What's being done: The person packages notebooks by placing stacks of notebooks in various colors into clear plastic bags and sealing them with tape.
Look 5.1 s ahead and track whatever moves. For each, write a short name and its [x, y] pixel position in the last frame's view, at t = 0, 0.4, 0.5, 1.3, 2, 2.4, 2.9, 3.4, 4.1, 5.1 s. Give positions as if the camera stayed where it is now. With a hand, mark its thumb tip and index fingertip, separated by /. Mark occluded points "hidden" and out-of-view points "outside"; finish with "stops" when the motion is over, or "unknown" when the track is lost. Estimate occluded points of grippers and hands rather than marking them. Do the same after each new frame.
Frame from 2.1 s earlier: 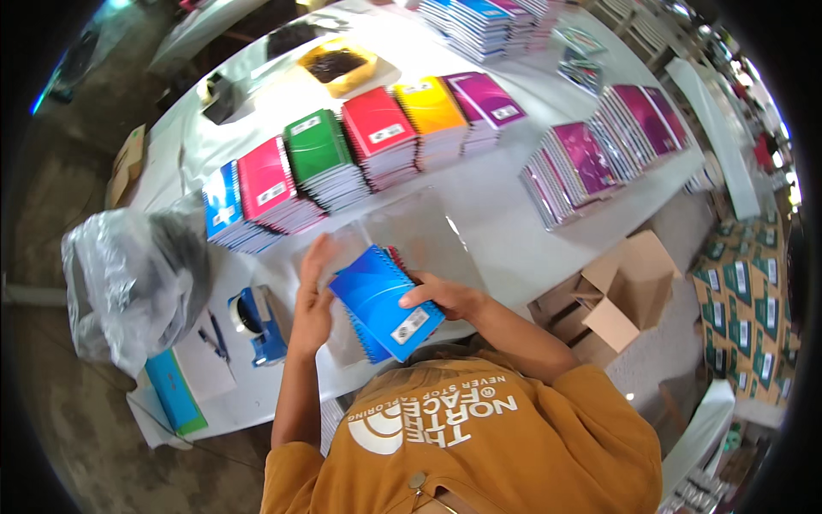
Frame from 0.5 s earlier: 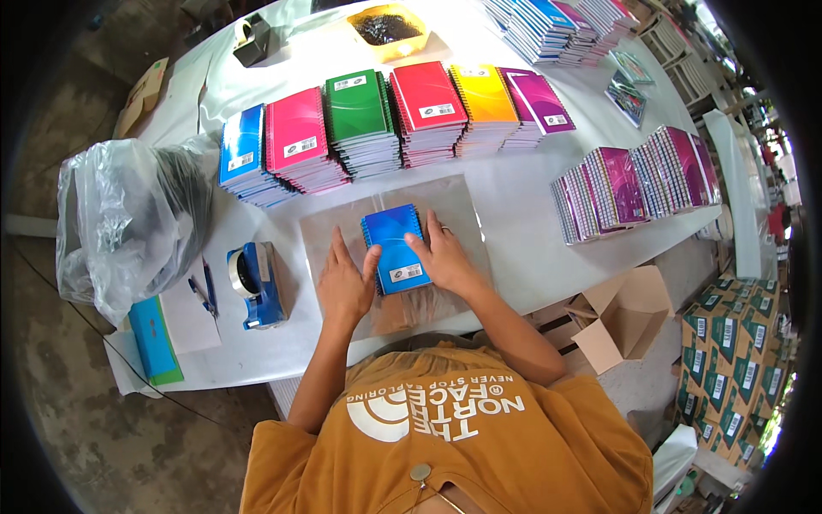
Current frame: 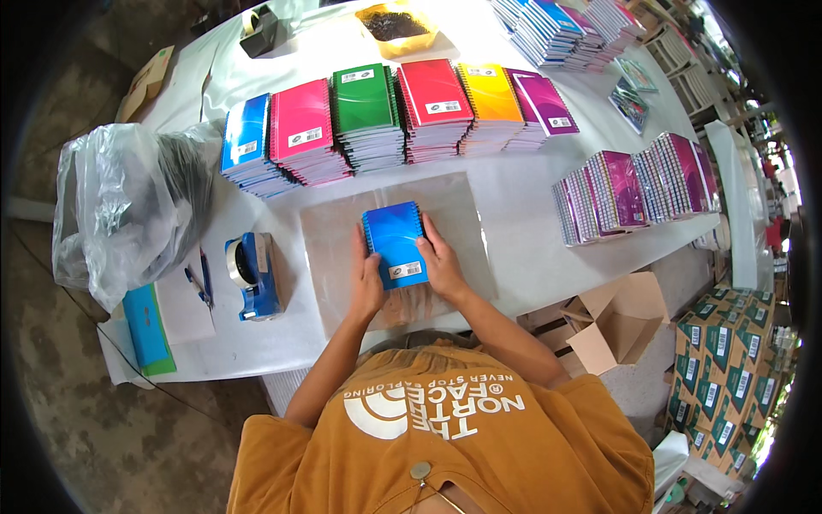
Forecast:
stack of spiral notebooks with blue and purple outer covers: [394, 245] [397, 245] [397, 245] [397, 245] [386, 256] [395, 254] [396, 250] [398, 250] [373, 245] [375, 238]
clear plastic wrapper: [403, 299] [403, 299] [403, 299] [402, 295] [398, 286] [401, 280] [395, 281] [394, 281] [380, 278] [397, 266]
left hand: [365, 253]/[341, 232] [346, 268]/[318, 253] [349, 269]/[329, 251] [365, 265]/[361, 273] [373, 252]/[380, 216] [420, 352]/[429, 320] [240, 299]/[247, 296] [250, 336]/[253, 336] [337, 248]/[323, 226] [398, 272]/[384, 229]
right hand: [423, 240]/[426, 216] [455, 244]/[459, 227] [451, 244]/[454, 229] [422, 247]/[431, 253] [390, 263]/[398, 261] [393, 271]/[404, 272] [402, 278]/[393, 272] [402, 274]/[382, 227] [381, 261]/[397, 189] [387, 247]/[405, 216]

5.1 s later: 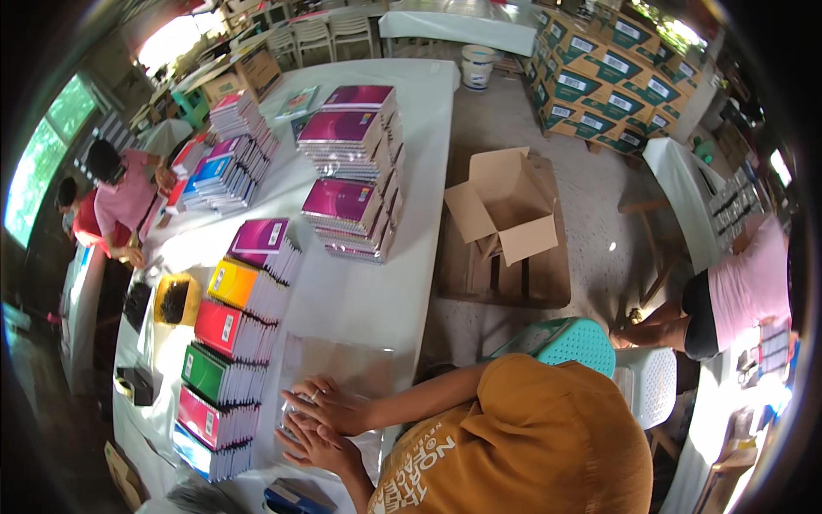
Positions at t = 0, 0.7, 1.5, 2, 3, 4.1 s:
stack of spiral notebooks with blue and purple outer covers: [306, 418] [300, 414] [305, 411] [306, 412] [288, 439] [292, 415]
clear plastic wrapper: [315, 421] [309, 419] [317, 421] [317, 420] [289, 439] [292, 415]
left hand: [318, 423]/[290, 413] [313, 418]/[301, 410] outside [284, 474]/[296, 462] [333, 452]/[321, 437] [304, 430]/[266, 418]
right hand: [304, 418]/[287, 395] [318, 416]/[298, 404] [326, 410]/[320, 414] [328, 409]/[320, 416] [314, 425]/[271, 392] [314, 428]/[277, 387]

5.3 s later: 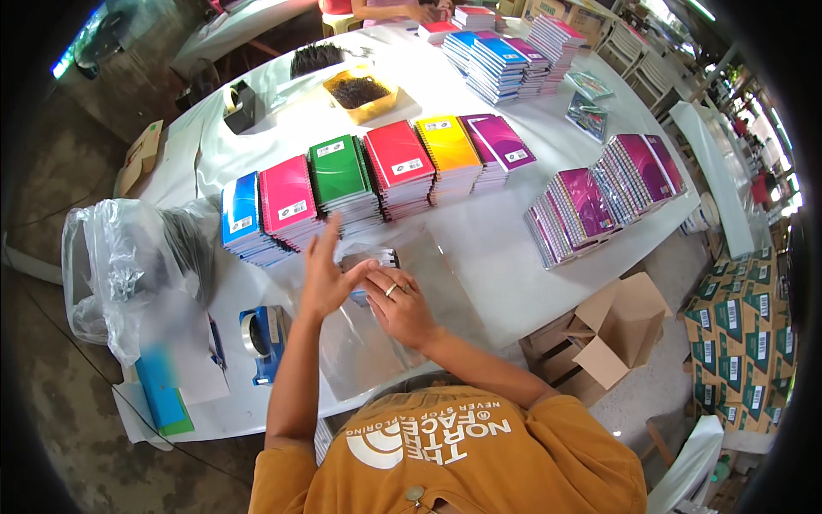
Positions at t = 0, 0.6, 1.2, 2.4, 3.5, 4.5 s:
stack of spiral notebooks with blue and purple outer covers: [372, 270] [366, 276] [374, 275] [372, 280] [599, 191] [601, 194]
clear plastic wrapper: [372, 270] [366, 276] [374, 275] [372, 280] [599, 191] [601, 194]
purple spiral notebook: [502, 141] [502, 141] [502, 141] [502, 141] [502, 141] [528, 179]
left hand: [367, 252]/[344, 219] [377, 300]/[382, 287] [288, 358]/[253, 348] [376, 297]/[389, 319] [560, 196]/[589, 173] [508, 187]/[499, 182]
right hand: [372, 299]/[364, 278] [380, 287]/[377, 279] [385, 291]/[386, 294] [384, 293]/[393, 295] [602, 244]/[619, 211] [556, 246]/[578, 223]

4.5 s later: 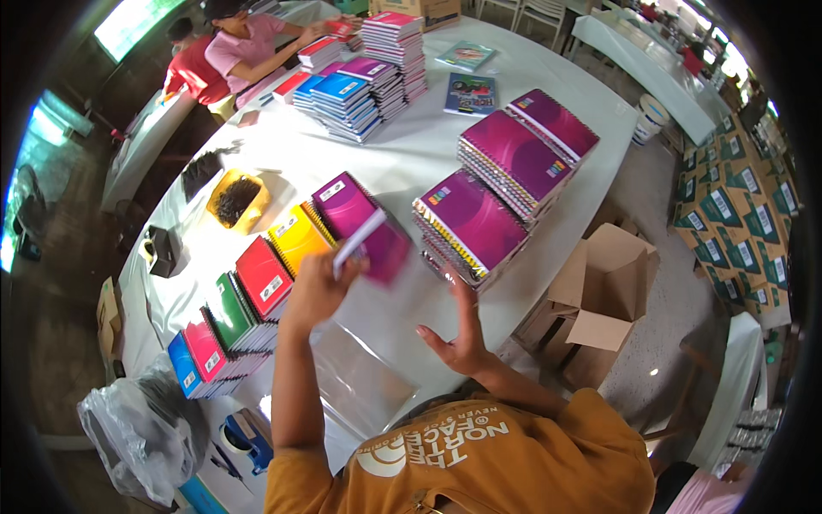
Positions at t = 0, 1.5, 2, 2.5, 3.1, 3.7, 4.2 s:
purple spiral notebook: [378, 247] [336, 391] [328, 403] [328, 403] [328, 403] [340, 396] [311, 425]
yellow spiral notebook: [301, 239] [300, 419] [320, 409] [313, 404] [323, 408] [293, 414] [292, 419]
left hand: [363, 264]/[358, 258] [323, 437]/[311, 425] [339, 427]/[306, 415] [324, 417]/[301, 408] [341, 423]/[312, 405] [289, 411]/[289, 401] [286, 418]/[288, 409]
right hand: [430, 313]/[446, 277] [363, 389]/[361, 383] [366, 419]/[354, 384] [368, 414]/[358, 392] [335, 375]/[328, 357] [347, 388]/[349, 361] [334, 426]/[330, 427]

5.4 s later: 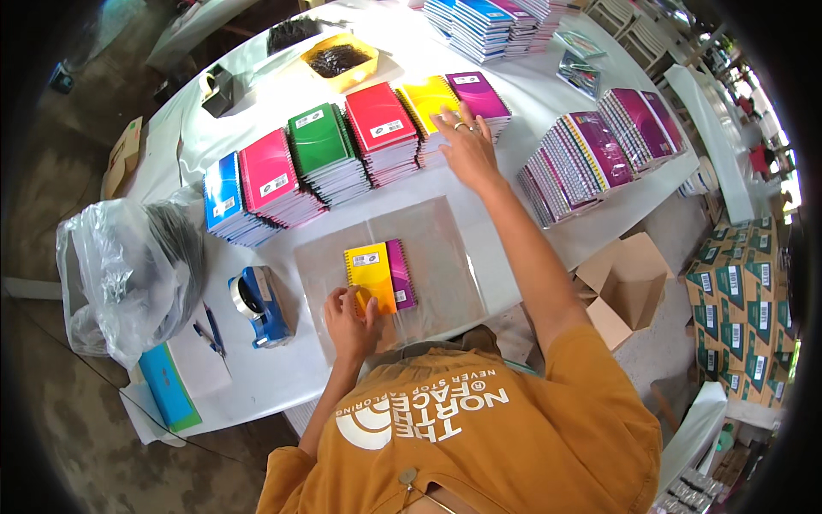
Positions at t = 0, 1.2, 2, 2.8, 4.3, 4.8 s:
yellow spiral notebook: [429, 102] [425, 105] [429, 106] [385, 273] [385, 277] [373, 304]
red spiral notebook: [379, 117] [377, 124] [381, 275] [359, 259] [330, 275] [395, 290]
left hand: [372, 303]/[355, 287] [380, 148]/[378, 134] [386, 317]/[385, 295] [385, 307]/[378, 287] [310, 274]/[308, 262] [376, 253]/[368, 210]
right hand: [444, 137]/[436, 117] [434, 132]/[425, 122] [439, 130]/[431, 118] [404, 266]/[415, 243] [399, 281]/[402, 259] [413, 276]/[413, 257]

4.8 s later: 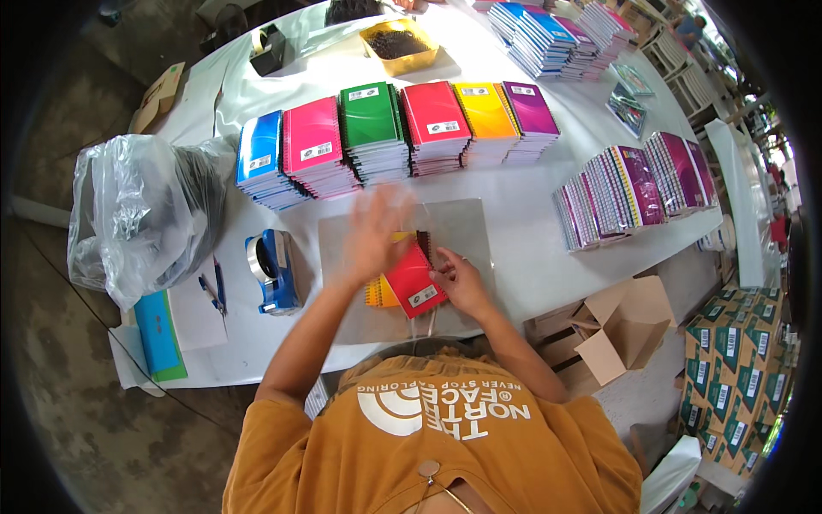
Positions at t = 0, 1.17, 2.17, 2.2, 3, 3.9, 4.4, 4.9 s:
pink spiral notebooks: [312, 134] [399, 267] [411, 271] [411, 271] [411, 271] [411, 271] [368, 250] [402, 280]
green spiral notebook: [369, 116] [369, 116] [364, 107] [367, 106] [383, 214] [393, 263] [378, 255] [402, 270]
green spiral notebook: hidden hidden [397, 251] [395, 250] [397, 216] hidden hidden [403, 276]
blue spiral notebook: [259, 146] [259, 146] [259, 146] [259, 146] [259, 146] [232, 144] [407, 266] [402, 261]
left hand: [405, 240]/[408, 195] [374, 300]/[381, 259] [328, 153]/[328, 132] [332, 147]/[332, 125] [379, 256]/[330, 193] [242, 180]/[240, 158] [393, 274]/[376, 252] [407, 314]/[374, 251]
right hand: [435, 271]/[439, 251] [421, 268]/[439, 241] [442, 244]/[434, 234] [443, 242]/[436, 232] [391, 218]/[399, 203] [438, 247]/[441, 232] [402, 252]/[411, 244] [423, 310]/[433, 238]

